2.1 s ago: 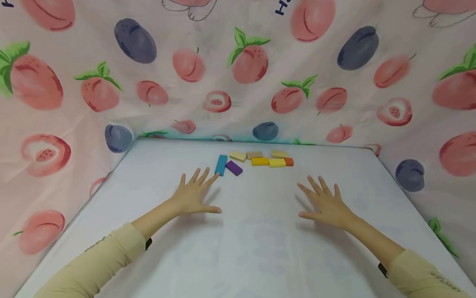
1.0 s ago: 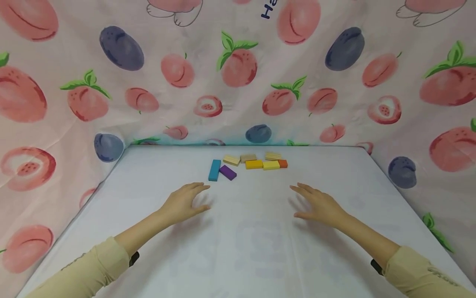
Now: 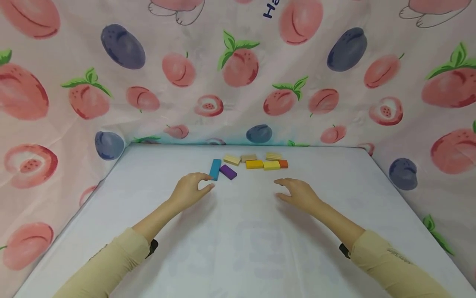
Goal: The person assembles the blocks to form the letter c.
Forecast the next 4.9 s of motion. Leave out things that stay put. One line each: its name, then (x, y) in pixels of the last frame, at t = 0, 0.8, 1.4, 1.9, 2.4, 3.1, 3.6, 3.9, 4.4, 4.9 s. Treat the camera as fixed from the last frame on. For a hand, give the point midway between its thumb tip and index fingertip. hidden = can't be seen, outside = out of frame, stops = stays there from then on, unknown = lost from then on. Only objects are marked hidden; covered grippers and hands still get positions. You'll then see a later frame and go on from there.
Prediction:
blue block: (215, 169) (215, 169) (215, 169) (215, 168) (215, 167) (210, 169) (210, 168) (210, 169) (211, 180) (213, 188)
purple block: (228, 172) (228, 172) (228, 172) (227, 172) (227, 171) (227, 171) (228, 171) (234, 165) (237, 172) (245, 186)
left hand: (215, 183) (219, 171) (215, 167) (216, 169) (217, 171) (210, 172) (209, 169) (211, 170) (215, 172) (220, 183)
right hand: (277, 189) (255, 183) (241, 177) (232, 172) (232, 175) (233, 174) (234, 174) (239, 169) (243, 176) (251, 189)

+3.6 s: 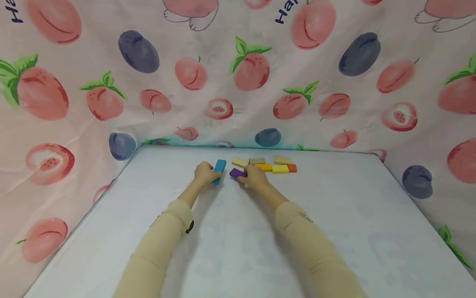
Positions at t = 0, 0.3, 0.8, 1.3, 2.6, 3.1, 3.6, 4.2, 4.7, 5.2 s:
blue block: (219, 171) (219, 171) (221, 182) (223, 190) (232, 204) stops
purple block: (237, 174) (243, 168) (246, 175) (254, 188) (253, 220) (248, 222) (241, 228) stops
left hand: (218, 171) (220, 172) (224, 174) (229, 185) (237, 198) (236, 198) (236, 201) (236, 197) (235, 196) (232, 203)
right hand: (243, 177) (247, 172) (251, 179) (260, 192) (258, 223) (252, 225) (245, 231) (246, 231) (247, 231) (242, 233)

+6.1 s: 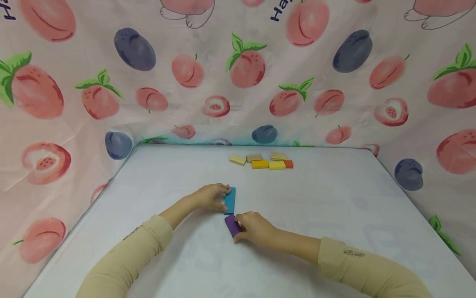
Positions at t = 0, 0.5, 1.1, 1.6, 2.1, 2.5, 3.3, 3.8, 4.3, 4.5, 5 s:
right hand: (235, 231) (235, 231) (234, 230) (234, 230) (235, 228) (238, 224) (245, 196) (246, 183) (244, 170) (241, 165) (239, 155)

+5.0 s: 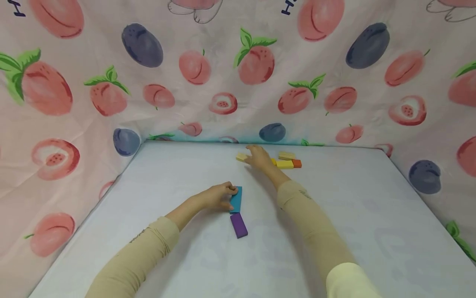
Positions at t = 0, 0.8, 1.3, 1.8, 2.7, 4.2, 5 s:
pale wooden block: (242, 157) (242, 159) (242, 159) (245, 161) (249, 162) (246, 178) (242, 180)
right hand: (246, 154) (247, 161) (247, 158) (248, 160) (252, 161) (250, 175) (244, 178)

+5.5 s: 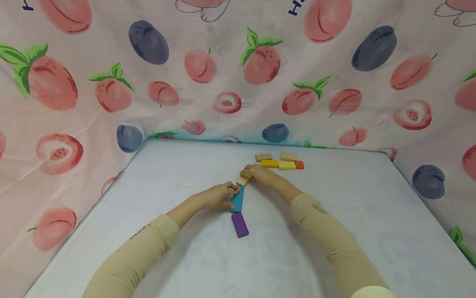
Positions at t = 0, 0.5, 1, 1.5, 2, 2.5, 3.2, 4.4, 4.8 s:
right hand: (246, 178) (246, 178) (246, 178) (245, 178) (247, 174) (253, 170) (270, 161) (287, 151) (287, 155)

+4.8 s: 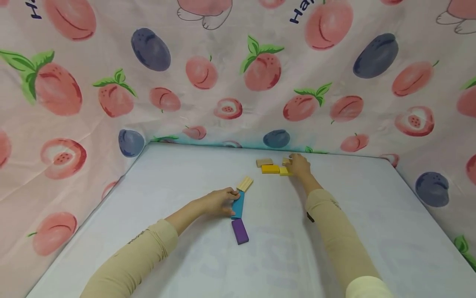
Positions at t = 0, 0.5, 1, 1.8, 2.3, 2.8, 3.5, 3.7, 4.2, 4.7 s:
pale wooden block: (287, 161) (286, 162) (287, 162) (285, 160) (272, 165) (264, 172) (262, 172) (261, 173) (258, 175) (255, 175)
golden yellow block: (270, 169) (270, 169) (270, 169) (270, 169) (270, 169) (267, 162) (266, 158) stops
right hand: (288, 160) (290, 162) (291, 161) (286, 159) (274, 165) (267, 171) (261, 169) (260, 170) (259, 173) (256, 172)

